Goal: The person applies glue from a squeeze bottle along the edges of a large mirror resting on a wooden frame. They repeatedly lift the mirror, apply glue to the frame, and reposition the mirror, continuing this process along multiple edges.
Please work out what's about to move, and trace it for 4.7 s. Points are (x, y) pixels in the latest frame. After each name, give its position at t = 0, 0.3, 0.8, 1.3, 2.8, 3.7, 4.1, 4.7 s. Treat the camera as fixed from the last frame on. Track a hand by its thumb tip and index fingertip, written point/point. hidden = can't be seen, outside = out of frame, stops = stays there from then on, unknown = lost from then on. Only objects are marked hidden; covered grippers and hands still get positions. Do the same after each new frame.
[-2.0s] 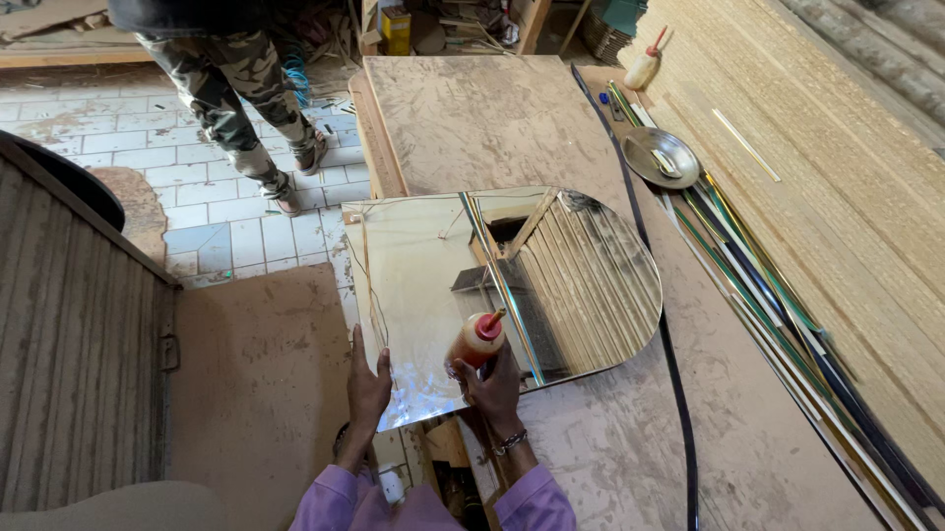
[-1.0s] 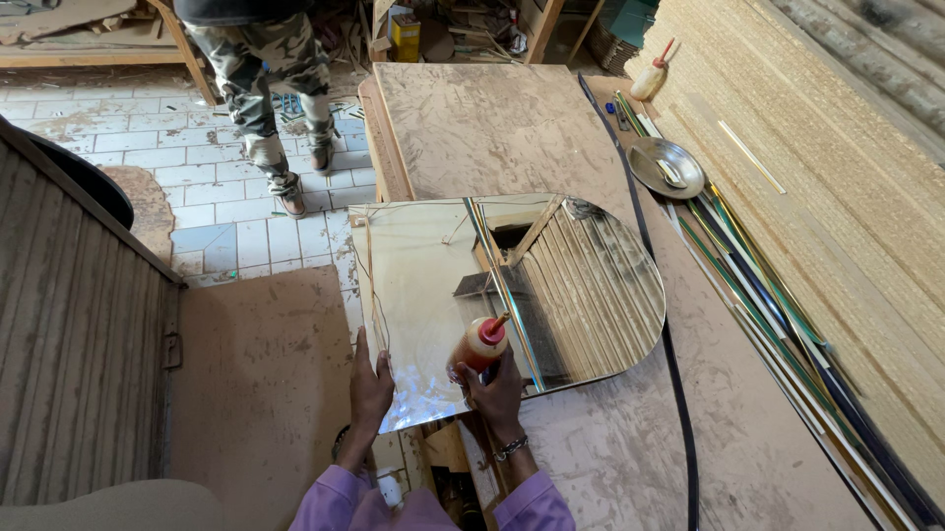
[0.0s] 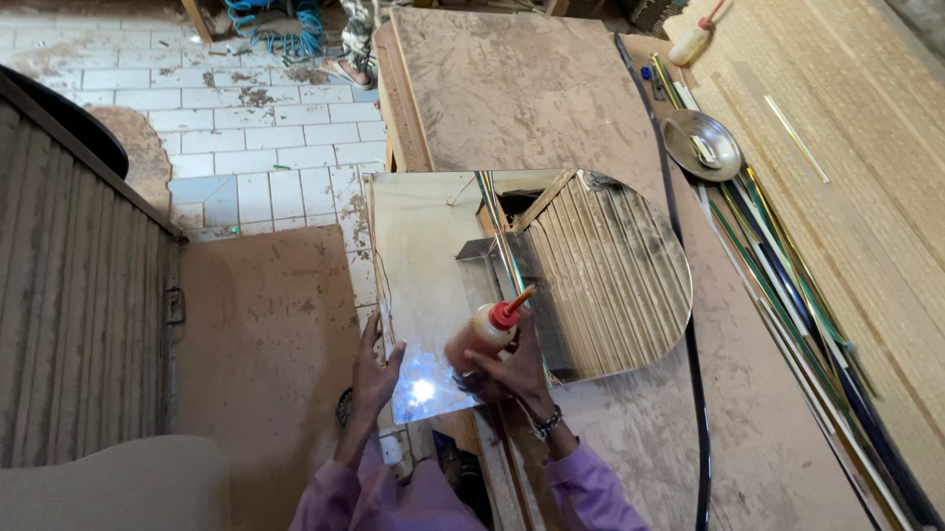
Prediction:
arched mirror on wooden backing: (524, 286) (517, 305) stops
dimpled glue squeeze bottle with red nozzle: (483, 336) (387, 383) (258, 297) (273, 304) (284, 430) outside outside outside
left hand: (403, 346)/(374, 313) (422, 389)/(356, 337) (273, 303)/(234, 300) (268, 316)/(255, 306) (269, 453)/(273, 422) outside outside outside
right hand: (467, 355)/(503, 307) (394, 389)/(396, 333) (384, 236)/(370, 202) (377, 239)/(357, 223) (407, 328)/(386, 321) (435, 474)/(382, 451) outside/(388, 483) (436, 386)/(412, 354)

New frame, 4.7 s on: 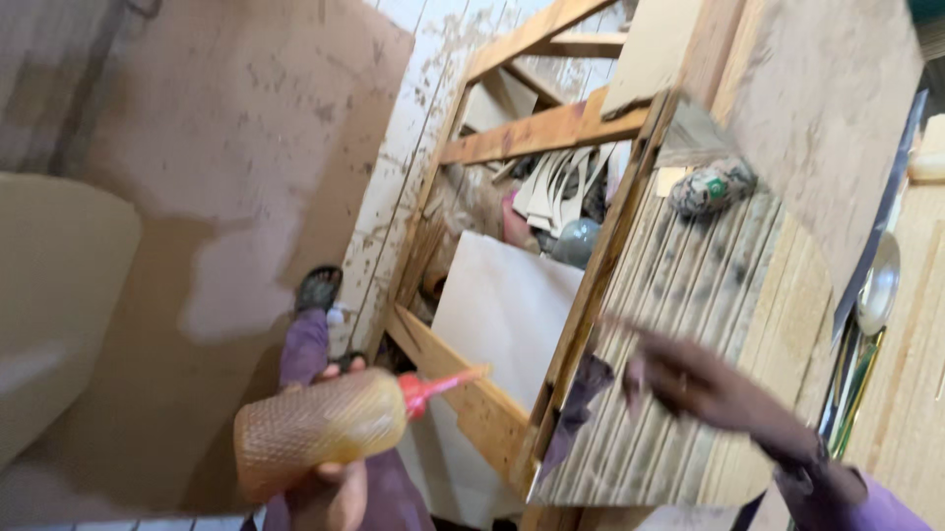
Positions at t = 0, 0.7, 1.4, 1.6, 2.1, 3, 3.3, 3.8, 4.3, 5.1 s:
dimpled glue squeeze bottle with red nozzle: (326, 429) (530, 129) (497, 186) (494, 203) (492, 224) (434, 326) (433, 336) (434, 317) (449, 259) (470, 223)
left hand: (325, 472)/(309, 385) (549, 150)/(498, 102) (511, 208)/(467, 163) (506, 224)/(464, 181) (494, 246)/(462, 201) (425, 348)/(410, 297) (431, 351)/(411, 306) (432, 334)/(418, 294) (449, 267)/(434, 237) (470, 228)/(455, 195)
right hand: (638, 371)/(605, 307) (709, 135)/(668, 67) (714, 157)/(658, 119) (684, 200)/(629, 155) (685, 206)/(627, 160) (653, 299)/(572, 269) (633, 318)/(561, 286) (618, 275)/(588, 235) (585, 230)/(564, 203) (620, 211)/(597, 163)

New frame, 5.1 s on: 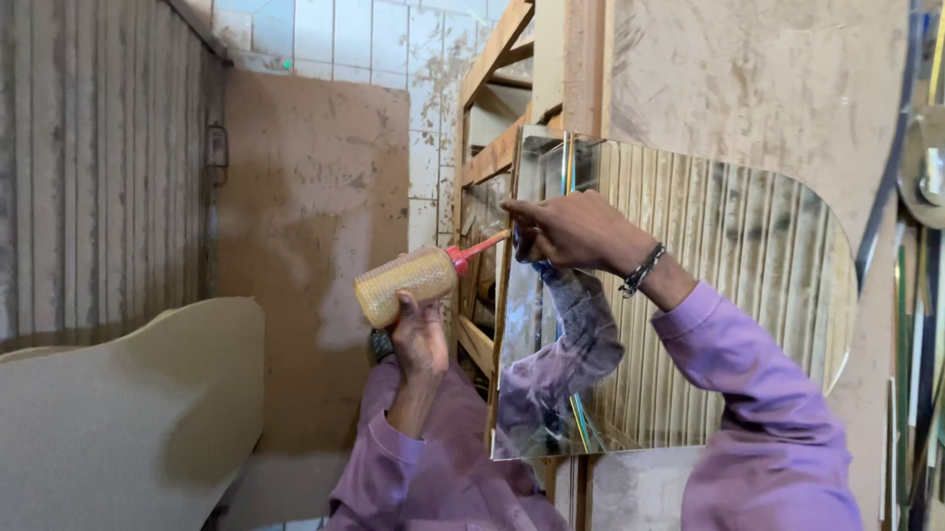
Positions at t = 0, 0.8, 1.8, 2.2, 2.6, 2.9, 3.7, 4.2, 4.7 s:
dimpled glue squeeze bottle with red nozzle: (409, 285) (398, 384) (399, 445) (412, 403) (416, 404) (415, 415) (399, 359) (500, 359) (673, 491)
left hand: (401, 293)/(397, 262) (386, 396)/(382, 373) (377, 456)/(396, 420) (400, 414)/(412, 381) (404, 416)/(419, 382) (403, 424)/(417, 393) (375, 362)/(408, 348) (467, 341)/(512, 352) (581, 434)/(585, 469)
right hand: (539, 235)/(506, 199) (544, 349)/(508, 319) (541, 436)/(489, 424) (563, 388)/(515, 363) (554, 383)/(515, 354) (560, 389)/(518, 355) (563, 271)/(522, 256) (582, 378)/(601, 316) (645, 492)/(749, 524)

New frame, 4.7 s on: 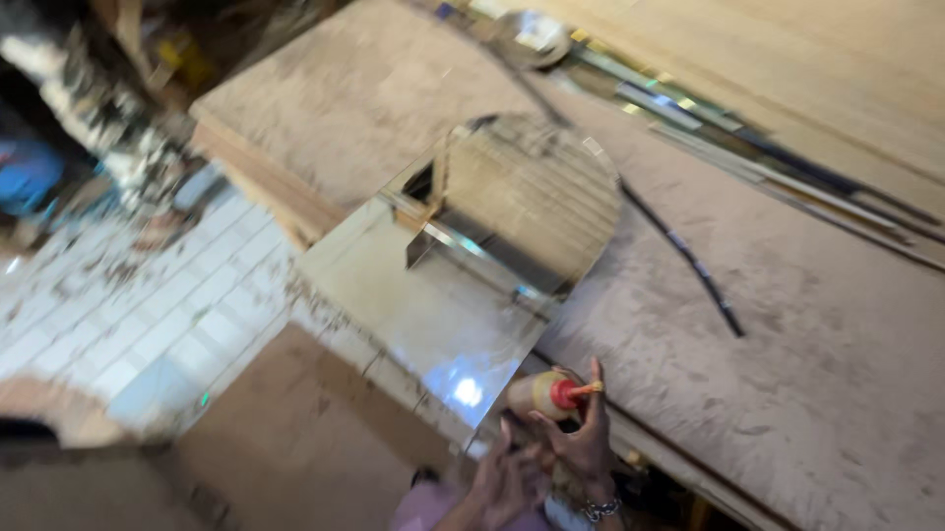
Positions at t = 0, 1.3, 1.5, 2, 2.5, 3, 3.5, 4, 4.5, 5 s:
arched mirror on wooden backing: (465, 265) (386, 289) (389, 293) (389, 271) (431, 268) (446, 259) (432, 234) stops
dimpled glue squeeze bottle with red nozzle: (542, 395) (670, 341) (670, 341) (670, 341) (670, 341) (670, 341) (613, 336) (275, 297) (201, 280) (229, 323)
left hand: (505, 425)/(540, 441) (223, 300)/(230, 287) (242, 266)/(249, 280) (366, 345)/(361, 349) (404, 323)/(372, 339) (416, 317)/(396, 323) (344, 354)/(353, 348) (273, 276)/(218, 294) (186, 257)/(162, 281) (199, 306)/(195, 314)
right hand: (532, 415)/(597, 361) (545, 271)/(572, 242) (522, 282)/(543, 253) (510, 254)/(522, 253) (530, 241)/(542, 239) (550, 251)/(568, 227) (587, 280)/(604, 269) (255, 255)/(258, 256) (248, 202)/(225, 188) (239, 210)/(227, 216)

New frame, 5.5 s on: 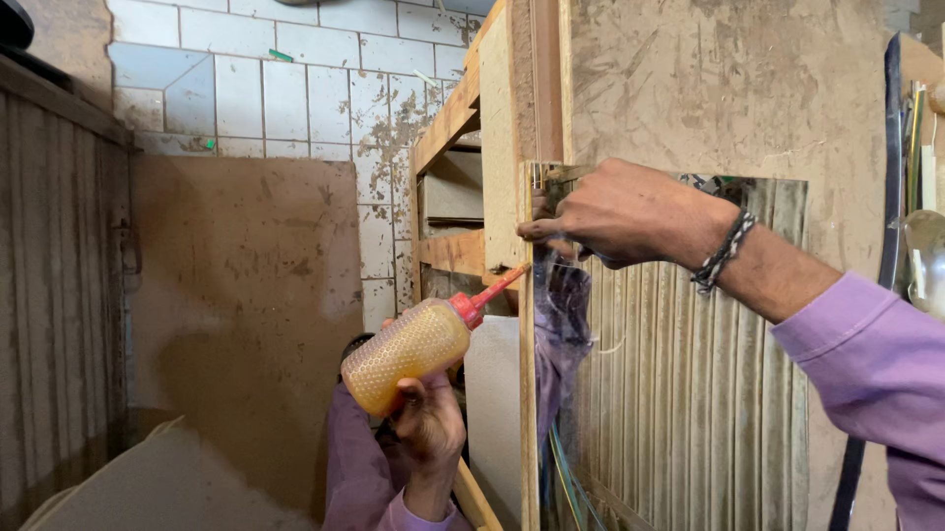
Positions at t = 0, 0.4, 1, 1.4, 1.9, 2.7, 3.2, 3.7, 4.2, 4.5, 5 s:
dimpled glue squeeze bottle with red nozzle: (409, 354) (412, 449) outside outside outside outside outside outside (350, 450) (408, 326) (429, 318)
left hand: (403, 384)/(379, 335) (396, 506)/(380, 442) outside outside outside outside outside outside (352, 528)/(283, 447) (424, 371)/(381, 315) (430, 362)/(409, 342)
right hand: (588, 230)/(526, 228) (626, 359)/(526, 343) (616, 515)/(532, 493) outside outside outside outside outside (581, 527)/(553, 472) (553, 326)/(528, 227) (570, 314)/(524, 234)

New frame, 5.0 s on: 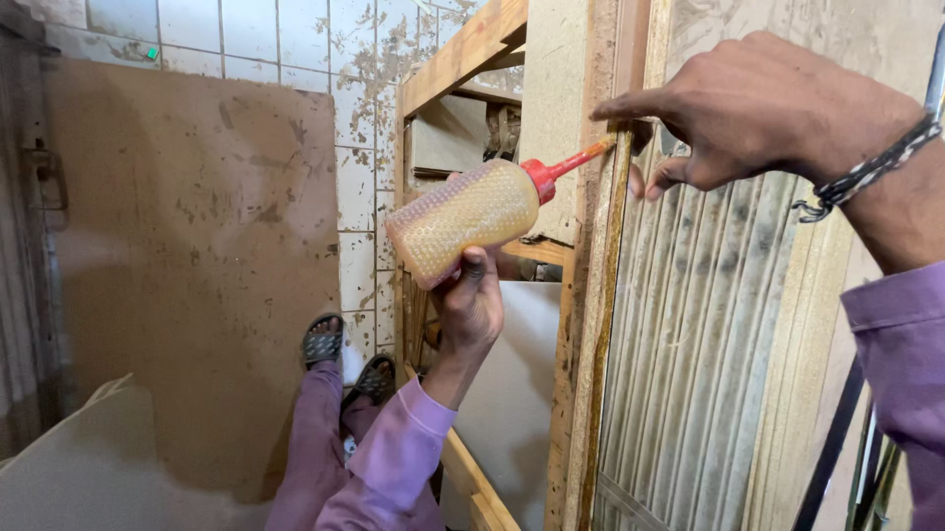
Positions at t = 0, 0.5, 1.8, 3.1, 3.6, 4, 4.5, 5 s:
dimpled glue squeeze bottle with red nozzle: (465, 220) (464, 263) (456, 420) outside outside outside outside outside
left hand: (475, 259)/(450, 239) (474, 290)/(448, 262) (449, 449)/(448, 403) outside/(434, 506) outside/(434, 486) outside/(439, 502) outside outside
right hand: (657, 193)/(608, 104) (722, 187)/(621, 120) (707, 338)/(604, 306) (718, 421)/(641, 390) (685, 438)/(595, 382) (682, 488)/(606, 446) outside outside

